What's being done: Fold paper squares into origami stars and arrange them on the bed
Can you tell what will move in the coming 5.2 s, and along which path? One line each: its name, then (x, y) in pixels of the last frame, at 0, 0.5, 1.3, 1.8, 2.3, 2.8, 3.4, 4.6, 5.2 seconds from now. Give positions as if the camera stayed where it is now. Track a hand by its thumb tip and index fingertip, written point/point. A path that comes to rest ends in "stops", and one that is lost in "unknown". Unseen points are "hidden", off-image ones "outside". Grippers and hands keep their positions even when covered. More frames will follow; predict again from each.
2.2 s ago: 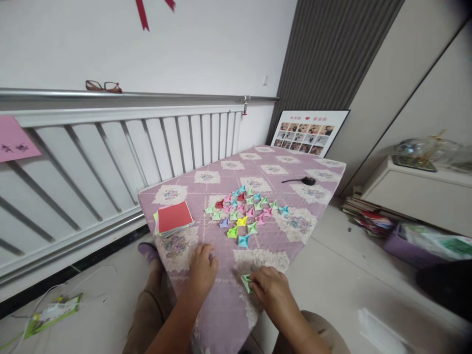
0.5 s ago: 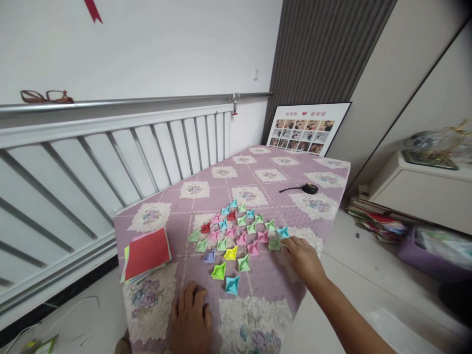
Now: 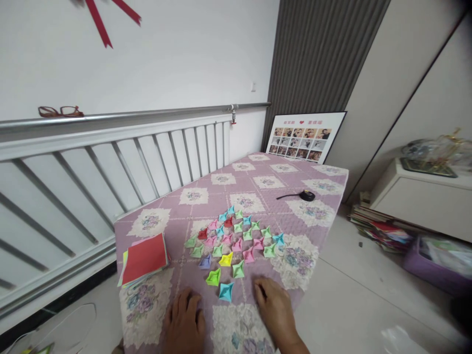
red paper square: (145, 259) (145, 259) (145, 259) (145, 259) (145, 259) (145, 249) (147, 250) (178, 302) (185, 309)
left hand: (194, 314)/(199, 298) (195, 313)/(199, 297) (196, 309)/(200, 295) (199, 307)/(200, 292) (191, 317)/(200, 299) (146, 265)/(151, 253) (145, 268)/(151, 258) (174, 334)/(179, 334) (176, 345)/(182, 343)
right hand: (258, 285)/(254, 286) (259, 286)/(254, 287) (255, 288)/(253, 288) (244, 303)/(247, 290) (245, 300)/(249, 289) unknown

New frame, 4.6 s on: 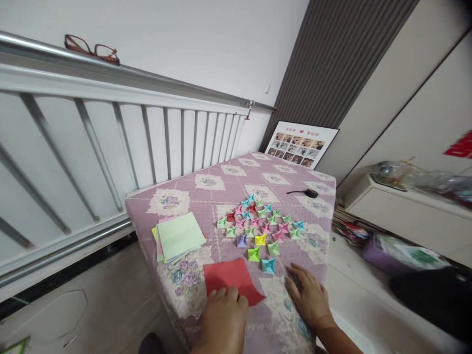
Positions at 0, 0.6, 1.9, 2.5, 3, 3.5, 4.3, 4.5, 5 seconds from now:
red paper square: (231, 279) (237, 285) (243, 288) (242, 285) (237, 289) (235, 293) (236, 290) stops
left hand: (240, 307)/(241, 307) (245, 317)/(245, 315) (231, 295)/(231, 299) (226, 297)/(229, 290) (221, 281)/(220, 277) (219, 287)/(219, 288) (223, 295)/(222, 300) (220, 313)/(221, 305) (219, 293)/(215, 299)
right hand: (289, 278)/(288, 270) (262, 312)/(259, 286) (257, 293)/(262, 275) (240, 314)/(233, 302) (239, 312)/(236, 299) (236, 316)/(235, 300) (240, 310)/(238, 313) (240, 308)/(240, 313) (240, 298)/(245, 310)

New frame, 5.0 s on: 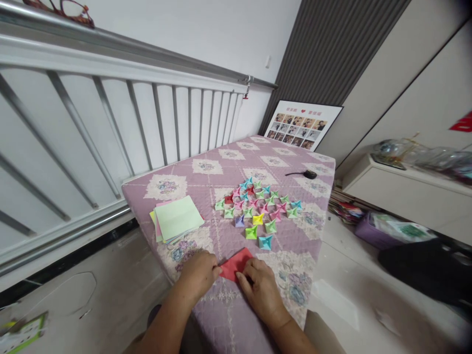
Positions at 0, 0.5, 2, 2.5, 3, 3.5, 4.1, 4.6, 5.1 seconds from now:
red paper square: (234, 265) (233, 265) (237, 262) (236, 256) (254, 255) (245, 261) (230, 269) stops
left hand: (219, 268)/(215, 273) (218, 268)/(214, 266) (224, 272)/(227, 271) (232, 266)/(237, 269) (214, 244)/(218, 249) (228, 258)/(230, 243) (219, 262)/(224, 250) (217, 260)/(223, 247) (215, 260)/(222, 248)
right hand: (239, 272)/(244, 282) (240, 273)/(244, 279) (235, 278)/(236, 277) (242, 272)/(239, 273) (259, 263)/(258, 265) (257, 261)/(255, 264) (241, 270)/(239, 267) (240, 271)/(237, 268) (227, 293)/(231, 275)

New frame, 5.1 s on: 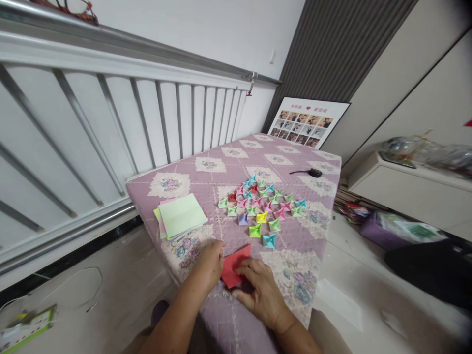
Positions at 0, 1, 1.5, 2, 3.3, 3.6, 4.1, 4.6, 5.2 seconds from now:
red paper square: (234, 266) (236, 261) (235, 260) (235, 260) (239, 264) (242, 266) (245, 266) (236, 241) (236, 231)
left hand: (219, 258)/(226, 246) (223, 262)/(220, 265) (222, 260)/(218, 258) (213, 263)/(216, 264) (230, 268)/(230, 258) (236, 269)/(236, 256) (235, 262)/(237, 263) (228, 240)/(228, 243) (229, 229)/(228, 232)
right hand: (231, 291)/(235, 273) (241, 268)/(245, 276) (242, 270)/(247, 275) (242, 270)/(247, 276) (246, 269)/(253, 243) (249, 268)/(259, 241) (249, 267)/(256, 245) (239, 232)/(240, 245) (237, 225)/(233, 231)

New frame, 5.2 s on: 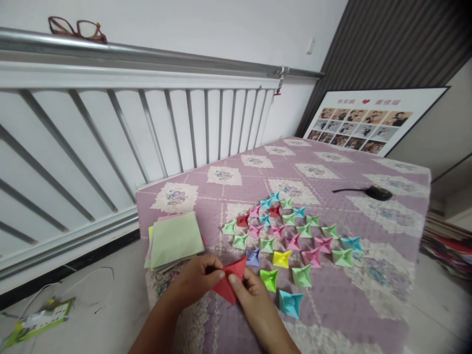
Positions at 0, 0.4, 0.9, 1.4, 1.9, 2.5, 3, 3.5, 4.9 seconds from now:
red paper square: (229, 280) (238, 269) (237, 266) (238, 267) (226, 277) (221, 285) (227, 282) (225, 275) (220, 299)
left hand: (221, 274)/(220, 278) (221, 259)/(220, 246) (235, 266)/(236, 270) (234, 270)/(231, 275) (219, 276)/(219, 279) (217, 292)/(222, 290) (221, 276)/(220, 275) (229, 285)/(227, 279) (207, 285)/(216, 281)
right hand: (230, 274)/(226, 278) (234, 275)/(229, 271) (232, 275)/(229, 272) (231, 278)/(228, 277) (248, 269)/(240, 269) (223, 289)/(226, 296) (232, 283)/(232, 294) (236, 284)/(232, 289) (235, 287)/(229, 279)

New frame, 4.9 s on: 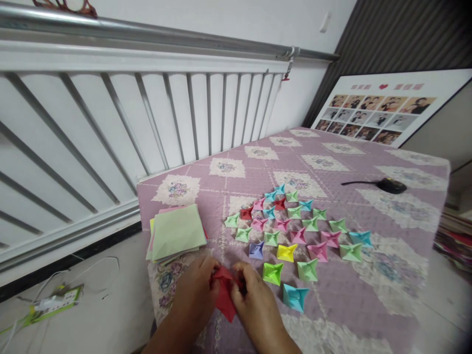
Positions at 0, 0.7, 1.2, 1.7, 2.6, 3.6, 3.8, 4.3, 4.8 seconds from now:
red paper square: (223, 293) (224, 293) (225, 294) (226, 295) (219, 286) (221, 300) (225, 303) (229, 293) (226, 299)
left hand: (210, 278)/(220, 274) (210, 285)/(220, 278) (208, 288)/(221, 285) (211, 292)/(224, 286) (206, 289)/(209, 290) (219, 274)/(219, 273) (222, 276)/(220, 275) (226, 289)/(220, 288) (220, 288)/(223, 284)
right hand: (239, 281)/(232, 273) (241, 291)/(230, 274) (242, 292)/(230, 288) (242, 292)/(227, 287) (221, 309)/(218, 308) (229, 290)/(228, 285) (231, 281)/(231, 274) (237, 273)/(238, 283) (232, 274)/(234, 285)

